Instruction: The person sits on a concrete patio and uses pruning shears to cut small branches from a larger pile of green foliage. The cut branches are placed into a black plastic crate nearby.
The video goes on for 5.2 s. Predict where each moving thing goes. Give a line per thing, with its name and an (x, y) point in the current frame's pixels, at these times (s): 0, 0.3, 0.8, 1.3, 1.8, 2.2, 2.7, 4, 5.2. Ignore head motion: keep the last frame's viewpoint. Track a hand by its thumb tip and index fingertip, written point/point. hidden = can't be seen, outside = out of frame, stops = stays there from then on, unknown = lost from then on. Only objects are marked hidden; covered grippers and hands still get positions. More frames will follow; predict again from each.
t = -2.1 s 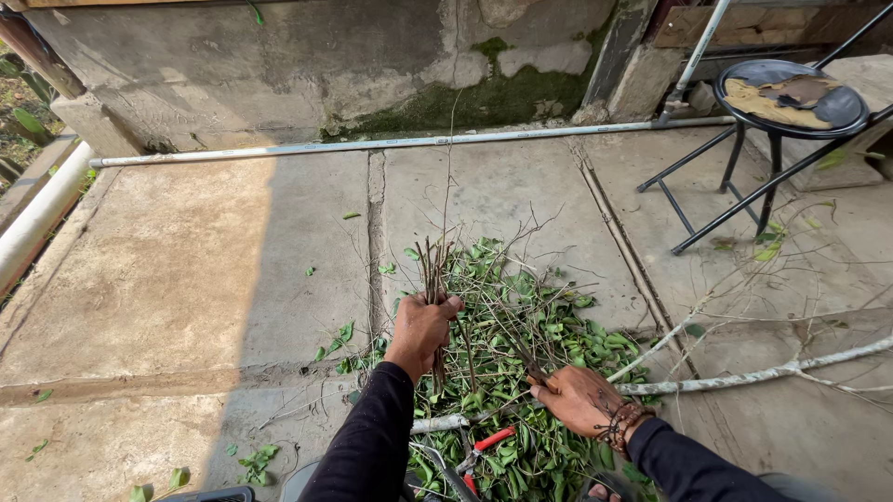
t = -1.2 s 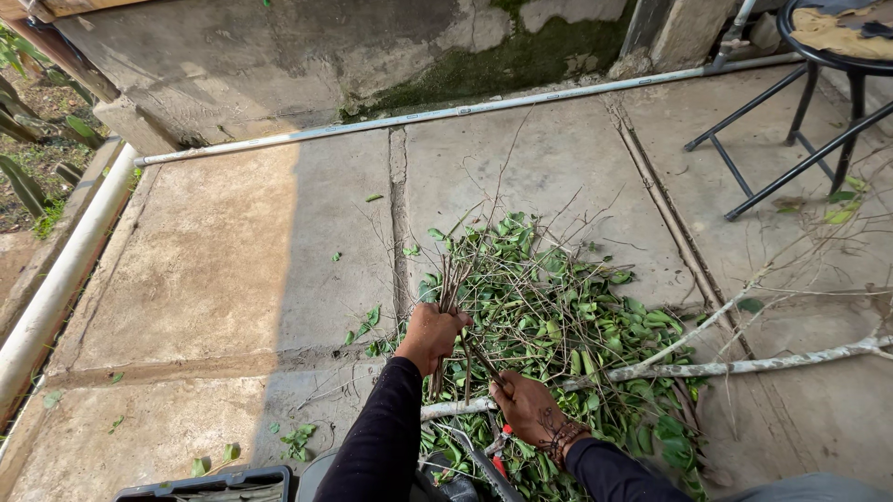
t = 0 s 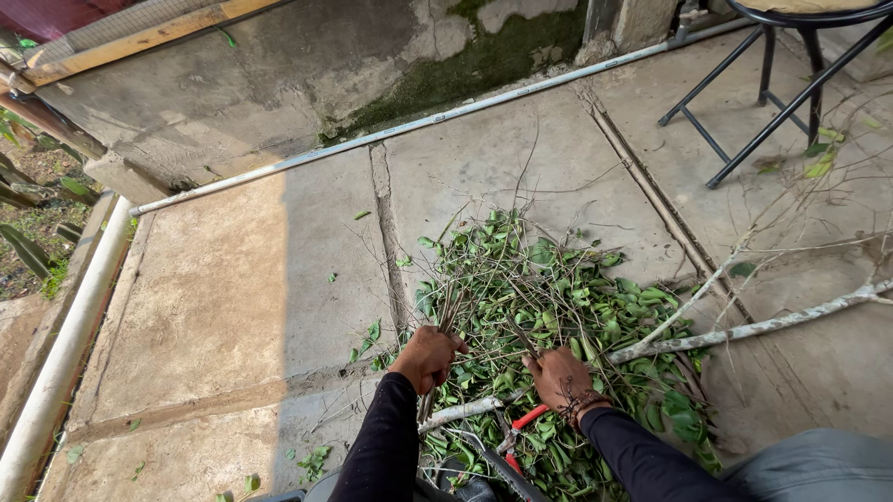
bundle of thin twigs: (445, 323) (452, 330) (453, 339) (448, 340) (443, 343) (452, 347) (443, 325) outside outside
orange-handled pruning shears: (527, 347) (529, 342) (528, 350) (531, 359) (526, 359) (525, 357) (563, 381) (594, 372) (581, 379)
left hand: (454, 341)/(462, 348) (461, 344)/(469, 358) (472, 354)/(472, 359) (457, 360)/(447, 368) (439, 357)/(433, 359) (449, 360)/(437, 357) (454, 342)/(444, 348) outside outside
right hand: (524, 356)/(544, 374) (530, 349)/(543, 359) (520, 353)/(539, 356) (524, 362)/(540, 369) (535, 373)/(545, 367) (540, 375)/(541, 358) (554, 388)/(570, 396) (572, 378)/(602, 402) (566, 392)/(592, 412)

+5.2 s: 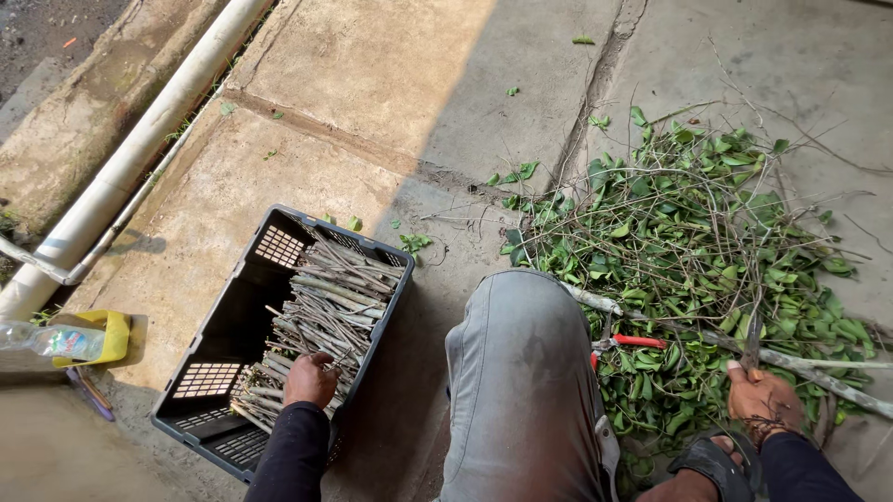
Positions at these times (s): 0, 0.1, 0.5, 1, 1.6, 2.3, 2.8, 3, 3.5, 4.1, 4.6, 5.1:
orange-handled pruning shears: (751, 351) (748, 344) (747, 352) (748, 348) (775, 338) outside (874, 409) (876, 398) (884, 407) (877, 420) outside outside
long thick pale branch: (795, 367) (795, 367) (795, 367) (795, 367) (795, 367) (795, 367) (795, 367) (795, 367) (795, 367) (853, 409) outside outside
left hand: (337, 371)/(330, 361) (331, 375)/(334, 367) (329, 363)/(330, 366) (304, 318)/(308, 314) (355, 306)/(331, 283) (825, 364)/(819, 322) (746, 319)/(729, 292) (744, 323)/(727, 298) (745, 327)/(729, 300) (685, 325)/(670, 300) (641, 321)/(611, 305) (632, 307)/(621, 305)
right hand: (723, 351)/(733, 383) (722, 351)/(730, 384) (724, 362)/(732, 394) (725, 356)/(733, 383) (760, 350)/(773, 386) outside (879, 431)/(881, 434) (871, 423)/(886, 425) (887, 422)/(889, 429) (881, 434)/(886, 448) outside outside

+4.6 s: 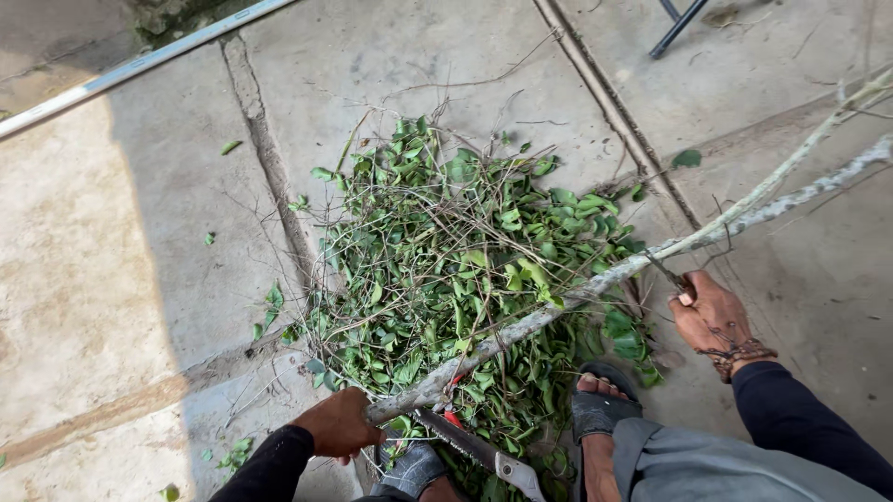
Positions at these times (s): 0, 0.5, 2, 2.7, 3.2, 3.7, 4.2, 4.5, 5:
orange-handled pruning shears: (677, 280) (671, 298) (695, 302) outside (604, 133) (455, 198) (551, 177) (524, 273) (552, 306)
long thick pale branch: (684, 244) (698, 235) (719, 249) (712, 249) (645, 278) (652, 270) (654, 261) stops
thin forked branch with a few leaves: (841, 112) outside (866, 123) outside (559, 58) (534, 123) (512, 182) (488, 250) (475, 265)
left hand: (385, 435)/(359, 434) (379, 417)/(372, 418) (406, 407)/(380, 400) (419, 413)/(418, 397) (443, 396)/(393, 434) (436, 411)/(400, 424) (471, 329)/(486, 341) (467, 358)/(478, 369) (453, 386)/(463, 400)
right hand: (674, 297)/(684, 280) (666, 322)/(673, 317) (693, 316)/(711, 287) (870, 133)/(876, 148) (613, 151)/(623, 146) (467, 206)/(477, 206) (504, 203)/(512, 217) (522, 296)/(525, 302) (550, 315)/(565, 320)

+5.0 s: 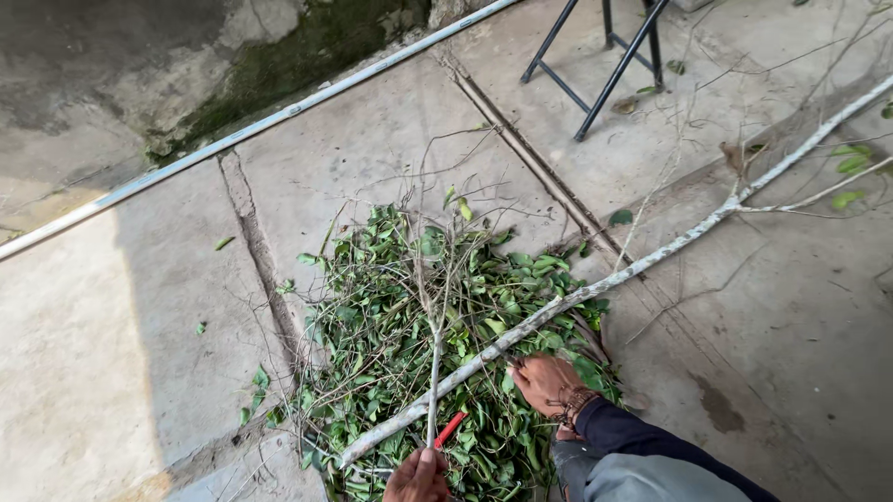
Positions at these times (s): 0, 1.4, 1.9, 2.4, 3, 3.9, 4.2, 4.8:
orange-handled pruning shears: (513, 363) (486, 359) (473, 354) (456, 334) (472, 363) (477, 364) (472, 363) (461, 357)
thin forked branch with a few leaves: (438, 332) (437, 340) (420, 327) (414, 322) (435, 352) (425, 334) (420, 329) (427, 327)
left hand: (429, 453)/(440, 467) (435, 445)/(447, 462) (421, 432)/(433, 445) (421, 424)/(436, 439) (447, 451)/(461, 459) (433, 442)/(443, 454) (422, 444)/(435, 457) (431, 449)/(441, 464)
right hand: (513, 371)/(527, 375) (484, 366)/(500, 364) (472, 363)/(481, 362) (456, 346)/(459, 334) (462, 377)/(474, 378) (471, 369)/(490, 376) (463, 378)/(489, 397) (464, 369)/(463, 360)

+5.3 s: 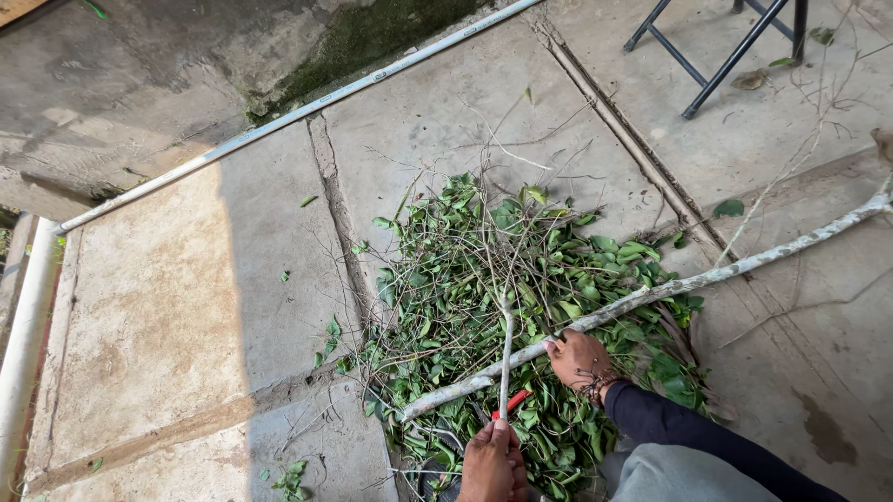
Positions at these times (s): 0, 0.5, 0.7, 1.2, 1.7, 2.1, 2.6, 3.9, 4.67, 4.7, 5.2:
orange-handled pruning shears: (555, 336) (555, 332) (554, 334) (555, 329) (565, 346) (577, 334) (563, 335) (542, 395) (537, 395) stops
thin forked branch with a few leaves: (508, 315) (524, 332) (525, 334) (532, 334) (533, 340) (524, 347) (527, 348) (514, 324) stops
left hand: (502, 419)/(511, 439) (517, 436)/(524, 457) (517, 438)/(524, 459) (523, 441)/(529, 459) (522, 448)/(530, 469) (516, 448)/(515, 458) (518, 453)/(516, 465) (480, 428)/(495, 435) (483, 429)/(498, 438) stops
right hand: (546, 339)/(564, 351) (557, 340)/(573, 344) (561, 346)/(573, 344) (554, 343)/(569, 338) (565, 355)/(580, 360) (577, 340)/(599, 349) (582, 346)/(582, 329) (556, 407)/(559, 408) (550, 406)/(535, 384) (550, 406)/(535, 384) (537, 427)/(555, 418)

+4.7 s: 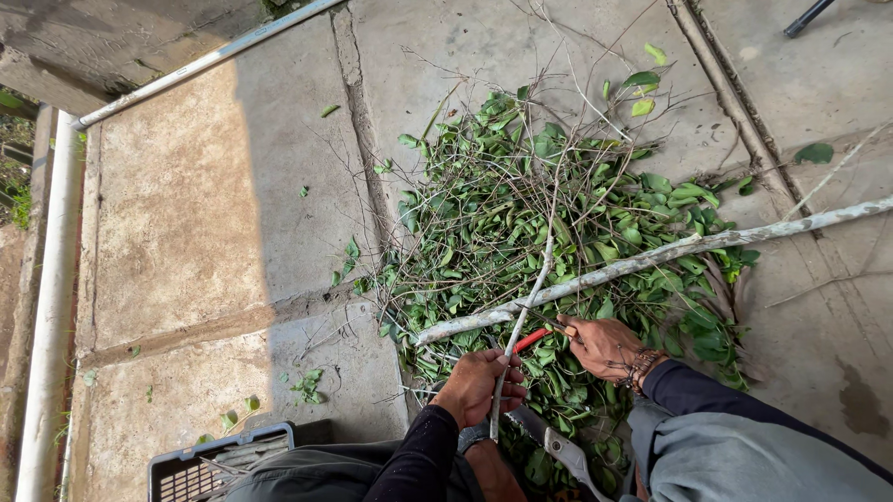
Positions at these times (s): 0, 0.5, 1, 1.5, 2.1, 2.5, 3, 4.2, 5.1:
orange-handled pruning shears: (561, 328) (558, 331) (556, 338) (564, 328) (563, 339) (566, 344) (579, 345) (642, 169) (618, 218)
thin forked branch with a few leaves: (548, 258) (549, 256) (546, 258) (581, 237) (558, 253) (569, 255) (564, 245) (523, 108) (556, 186)
short pale stick: hidden hidden hidden hidden hidden hidden hidden (486, 283) (517, 260)
left hand: (503, 355)/(517, 365) (508, 359)/(522, 369) (511, 348)/(511, 371) (527, 353)/(517, 380) (522, 356)/(520, 388) (524, 360)/(522, 387) (509, 345)/(507, 376) (496, 276)/(523, 284) (529, 279)/(545, 274)
right hand: (573, 339)/(560, 317) (557, 358)/(576, 352) (551, 349)/(570, 355) (556, 335)/(548, 327) (558, 349)/(574, 347) (553, 357)/(572, 358) (584, 358)/(602, 369) (572, 256)/(600, 244) (602, 244)/(614, 263)

